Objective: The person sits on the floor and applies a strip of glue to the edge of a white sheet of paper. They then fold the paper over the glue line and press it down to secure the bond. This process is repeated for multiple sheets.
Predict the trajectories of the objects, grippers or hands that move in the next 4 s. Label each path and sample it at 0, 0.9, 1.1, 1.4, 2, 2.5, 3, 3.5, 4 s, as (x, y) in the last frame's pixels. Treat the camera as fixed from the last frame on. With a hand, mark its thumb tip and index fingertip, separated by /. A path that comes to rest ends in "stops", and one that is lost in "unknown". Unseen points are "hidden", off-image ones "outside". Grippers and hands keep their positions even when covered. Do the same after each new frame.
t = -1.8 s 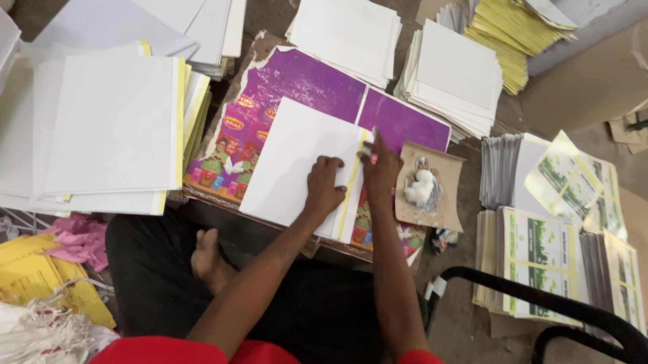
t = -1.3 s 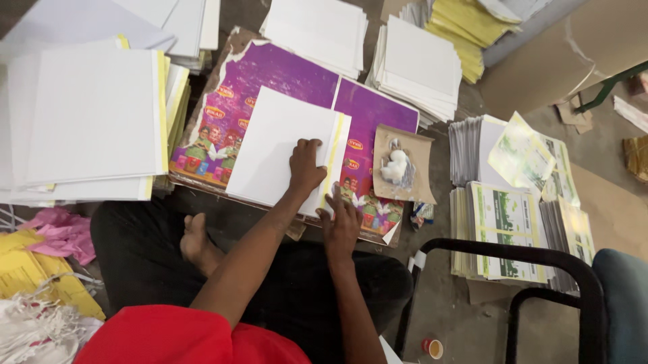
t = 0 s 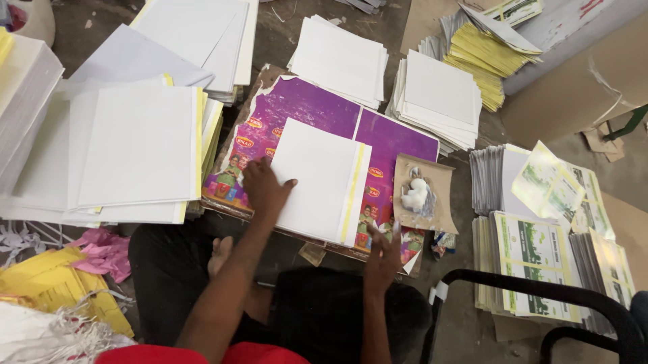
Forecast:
white paper sheet with yellow edge strip: (318, 182) (139, 156) stops
left hand: (292, 183)/(267, 162) (119, 151)/(98, 144) (266, 169)/(272, 153) (339, 186)/(341, 178) (336, 188)/(339, 177) (332, 190)/(338, 175) (359, 207)/(334, 180) (345, 195)/(336, 182) (351, 201)/(339, 189)
right hand: (378, 235)/(398, 221) (370, 255)/(396, 239) (375, 242)/(392, 226) (371, 189)/(375, 169) (361, 166)/(356, 152) (343, 252)/(343, 222) (352, 266)/(363, 242) (363, 236)/(376, 220) (353, 211)/(371, 197)

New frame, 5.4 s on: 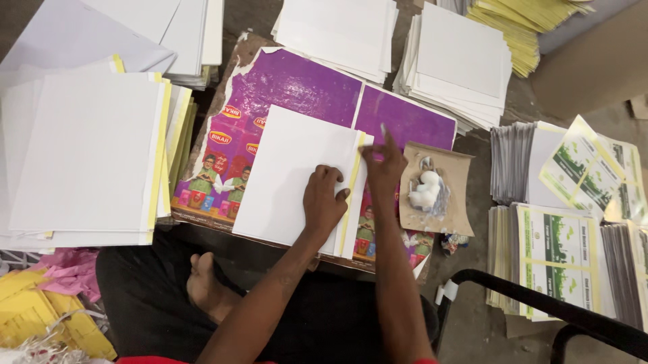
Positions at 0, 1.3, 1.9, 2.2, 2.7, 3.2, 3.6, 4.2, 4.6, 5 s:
white paper sheet with yellow edge strip: (302, 181) (300, 196) (304, 189) (300, 184) (312, 186) (313, 187) (312, 188) (307, 186) stops
left hand: (346, 192)/(339, 181) (338, 196)/(348, 184) (334, 196)/(346, 185) (333, 198)/(344, 181) (331, 183)/(334, 162) (276, 192)/(256, 184) (271, 191)/(252, 178) (312, 206)/(312, 199) (311, 208)/(315, 197) (309, 200)/(314, 190)
right hand: (363, 149)/(383, 125) (337, 261)/(349, 242) (356, 201)/(372, 174) (363, 145)/(366, 118) (379, 239)/(398, 225) (368, 292)/(389, 274) (370, 294)/(397, 275) (341, 226)/(377, 205) (342, 214)/(372, 198) (343, 219)/(379, 194)

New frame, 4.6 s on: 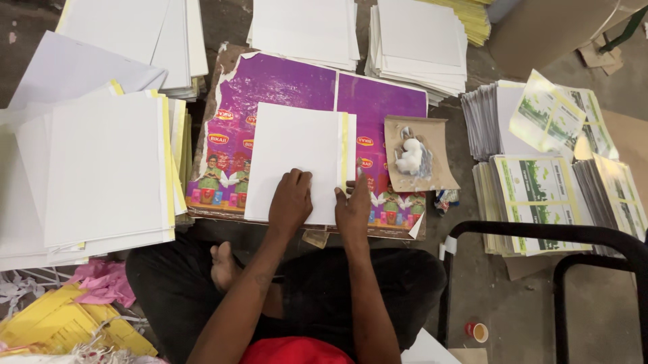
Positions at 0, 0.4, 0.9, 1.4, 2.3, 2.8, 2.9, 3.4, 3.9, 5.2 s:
white paper sheet with yellow edge strip: (299, 165) (300, 167) (205, 153) (121, 181) (108, 178) stops
left hand: (308, 187)/(309, 176) (305, 181)/(308, 171) (137, 169)/(133, 163) (90, 197)/(54, 193) (272, 205)/(269, 185) (334, 167)/(337, 156) (338, 165)/(341, 154) (332, 167)/(335, 154) (327, 166)/(333, 155) (323, 166)/(329, 155)
right hand: (337, 189)/(362, 170) (339, 193)/(367, 164) (302, 223)/(332, 185) (378, 233)/(386, 217) (420, 178)/(417, 165) (384, 179)/(384, 163) (379, 169)/(377, 155) (354, 127)/(355, 115) (354, 182)/(345, 172) (357, 164)/(346, 151)

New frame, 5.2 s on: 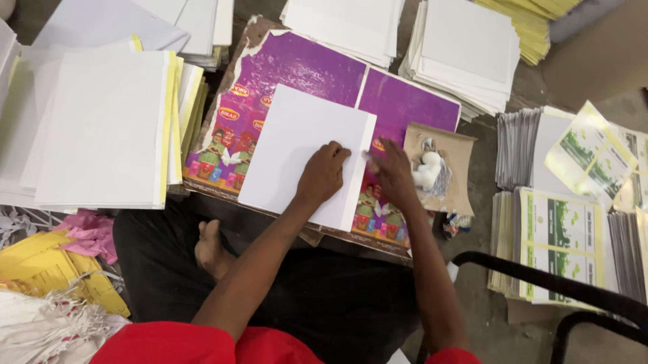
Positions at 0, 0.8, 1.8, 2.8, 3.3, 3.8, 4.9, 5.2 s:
lavender-white paper sheet: (308, 158) (313, 160) (313, 160) (315, 167) (326, 169) (313, 162) (131, 134) (128, 129)
left hand: (339, 165)/(348, 154) (368, 177)/(351, 153) (352, 178)/(346, 160) (348, 174)/(347, 163) (291, 171)/(266, 153) (282, 164)/(262, 151) (82, 145)/(67, 135) (276, 163)/(274, 135)
right hand: (376, 169)/(366, 153) (369, 238)/(381, 217) (369, 138)/(391, 120) (347, 233)/(360, 209) (359, 251)/(372, 233) (318, 181)/(341, 144) (359, 252)/(372, 225) (382, 221)/(398, 195)

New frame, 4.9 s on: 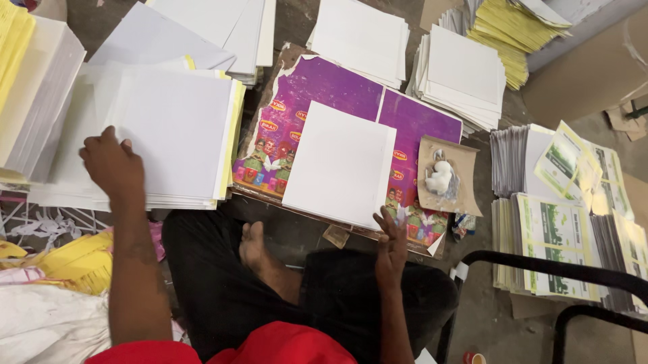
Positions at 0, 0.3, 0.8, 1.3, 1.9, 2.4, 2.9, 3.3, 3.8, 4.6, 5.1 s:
left hand: (126, 146)/(113, 137) (305, 160)/(305, 134) (369, 164)/(373, 155) (365, 165)/(370, 154) (381, 172)/(368, 158) (381, 178)/(362, 157) (380, 176)/(362, 158) (378, 177)/(364, 158) (378, 171)/(366, 158) (375, 172)/(369, 153) (368, 168)/(377, 155)
right hand: (385, 234)/(394, 212) (402, 209)/(412, 188) (396, 142)/(399, 124) (390, 177)/(382, 155) (377, 252)/(383, 225) (395, 235)/(406, 214) (382, 185)/(407, 169) (386, 188)/(416, 171) (376, 191)/(399, 177) (384, 129)/(404, 107) (379, 153)/(390, 130)

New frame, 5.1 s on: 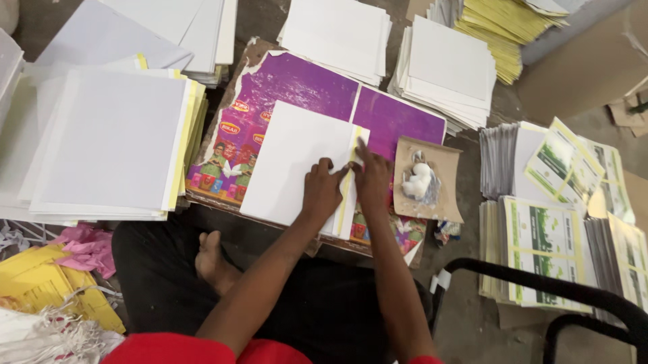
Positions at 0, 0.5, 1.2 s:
left hand: (338, 181)/(347, 167) (342, 185)/(352, 171) (331, 172)/(325, 148)
right hand: (352, 163)/(362, 139) (339, 237)/(353, 214) (350, 261)/(382, 250)

